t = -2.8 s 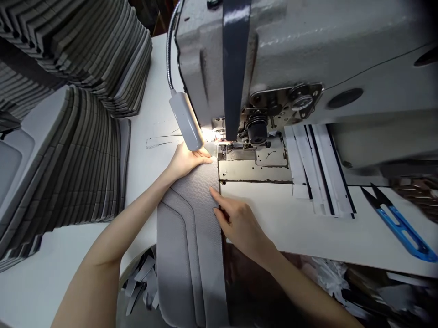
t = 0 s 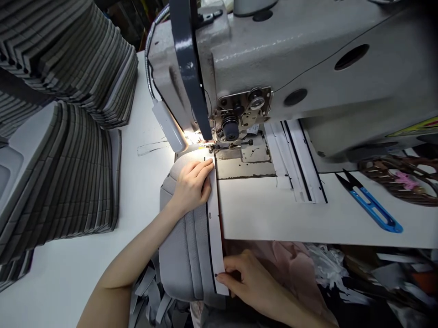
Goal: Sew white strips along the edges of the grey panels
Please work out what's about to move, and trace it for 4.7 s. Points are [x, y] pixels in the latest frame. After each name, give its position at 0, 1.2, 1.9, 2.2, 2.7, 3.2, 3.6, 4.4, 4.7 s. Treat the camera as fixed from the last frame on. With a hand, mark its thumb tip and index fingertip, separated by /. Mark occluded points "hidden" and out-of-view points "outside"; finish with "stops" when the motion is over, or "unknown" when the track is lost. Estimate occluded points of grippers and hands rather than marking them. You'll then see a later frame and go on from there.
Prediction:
grey padded panel with orange underlayer: [188, 230] [191, 225] [191, 213] [190, 211] [190, 204] [188, 197] [187, 184] [185, 167] [186, 162]
white strip with black edge: [215, 223] [217, 214] [219, 209] [219, 208] [215, 200] [213, 193] [212, 183] [211, 166] [211, 160]
left hand: [206, 181]/[217, 167] [213, 185]/[219, 174] [215, 208]/[225, 194] [216, 210]/[225, 193] [213, 201]/[222, 184] [211, 188]/[222, 170] [210, 181]/[221, 170] [210, 171]/[219, 164] [210, 173]/[219, 165]
right hand: [220, 273]/[233, 290] [229, 262]/[221, 241] [228, 272]/[227, 234] [224, 272]/[227, 232] [222, 262]/[222, 224] [218, 251]/[220, 214] [219, 237]/[217, 204] [209, 220]/[215, 192] [213, 210]/[214, 186]

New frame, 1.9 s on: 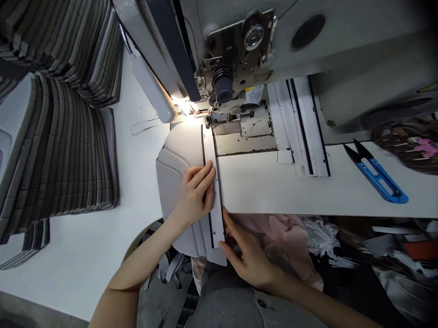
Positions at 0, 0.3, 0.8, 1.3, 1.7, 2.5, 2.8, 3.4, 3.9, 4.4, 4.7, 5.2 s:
grey padded panel with orange underlayer: [186, 190] [185, 188] [185, 181] [183, 174] [181, 161] [180, 144] [179, 138] [182, 141] [183, 139] [182, 132] [183, 128] [186, 119]
white strip with black edge: [214, 185] [215, 184] [211, 176] [209, 169] [208, 159] [207, 142] [207, 135] [206, 137] [207, 136] [205, 130] stops
left hand: [211, 184]/[220, 169] [211, 186]/[220, 168] [208, 177]/[218, 159] [206, 164]/[218, 145] [205, 158]/[216, 145] [205, 146]/[215, 139] [205, 149]/[215, 140] [206, 166]/[215, 155] [206, 165]/[214, 155] [205, 151]/[211, 150] [201, 149]/[211, 147] [199, 137]/[211, 135]
right hand: [223, 241]/[223, 208] [219, 241]/[222, 206] [218, 233]/[217, 199] [214, 224]/[216, 189] [214, 211]/[212, 180] [205, 196]/[211, 169] [209, 186]/[210, 164] [218, 181]/[217, 190] [219, 184]/[220, 192] [222, 170]/[221, 178] [221, 159]/[221, 168] [224, 146]/[218, 153]

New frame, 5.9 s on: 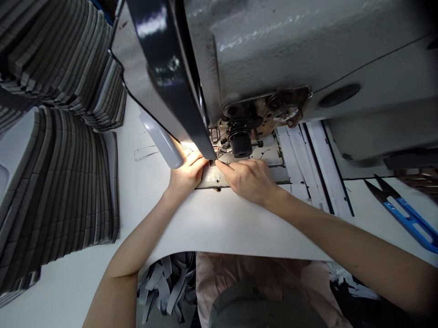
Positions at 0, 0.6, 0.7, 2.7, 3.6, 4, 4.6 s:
long grey padded panel: hidden hidden hidden hidden [194, 294] [191, 267] [194, 251]
black and orange panel: hidden hidden hidden [171, 253] [202, 185] [214, 177] hidden
right hand: [233, 169]/[221, 168] [232, 171]/[217, 163] [231, 171]/[218, 165] [153, 228]/[159, 210] [203, 204]/[204, 211] [217, 203]/[215, 207] [224, 191]/[218, 199]

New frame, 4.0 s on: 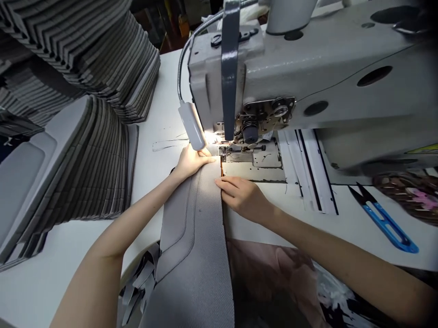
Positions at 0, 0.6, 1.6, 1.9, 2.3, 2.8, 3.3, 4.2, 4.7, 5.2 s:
long grey padded panel: [194, 241] [198, 228] [193, 230] [193, 238] [192, 241] [190, 237] [190, 231] [190, 214] [191, 195] [192, 177]
white strip with black edge: hidden hidden [323, 170] [334, 172] [267, 241] [227, 237] [223, 233] [222, 198] [223, 182] [225, 172]
left hand: [216, 159]/[210, 159] [218, 152]/[213, 151] [216, 167]/[225, 166] [215, 168]/[225, 166] [210, 167]/[218, 163] [222, 175]/[229, 170] [222, 173]/[226, 172] [224, 170]/[226, 173] [224, 164]/[226, 168] [224, 163]/[226, 166]
right hand: [223, 188]/[220, 194] [230, 180]/[223, 188] [325, 177]/[328, 179] [336, 179]/[325, 183] [239, 188]/[230, 187] [227, 184]/[222, 183] [227, 212]/[222, 184] [227, 199]/[222, 173] [227, 204]/[224, 176] [228, 201]/[229, 168]

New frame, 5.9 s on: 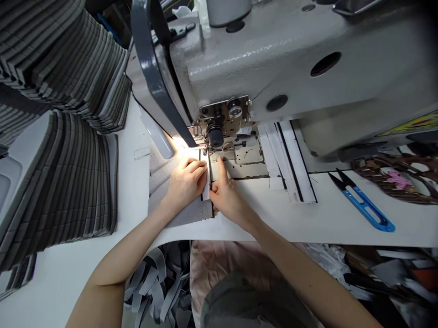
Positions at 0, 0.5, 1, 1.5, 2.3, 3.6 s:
long grey padded panel: [173, 166] [172, 162] [177, 164] [176, 165] [174, 160] [171, 149]
left hand: [205, 171]/[209, 172] [203, 160]/[205, 166] [207, 184]/[213, 182] [202, 188]/[213, 187] [200, 173]/[210, 171] [194, 156]/[202, 157]
right hand: [215, 190]/[218, 158] [215, 176]/[219, 145] [209, 192]/[221, 159] [215, 191]/[214, 182] [221, 189]/[207, 181] [216, 173]/[207, 169]

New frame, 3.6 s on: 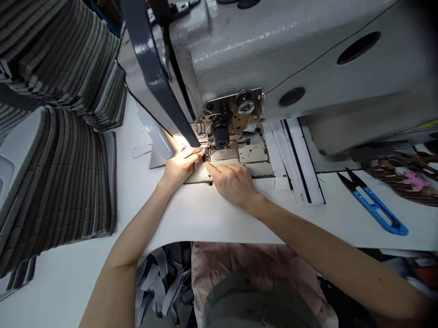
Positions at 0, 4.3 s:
left hand: [195, 155]/[204, 156] outside/[184, 308]
right hand: [218, 173]/[208, 168] [181, 218]/[181, 213]

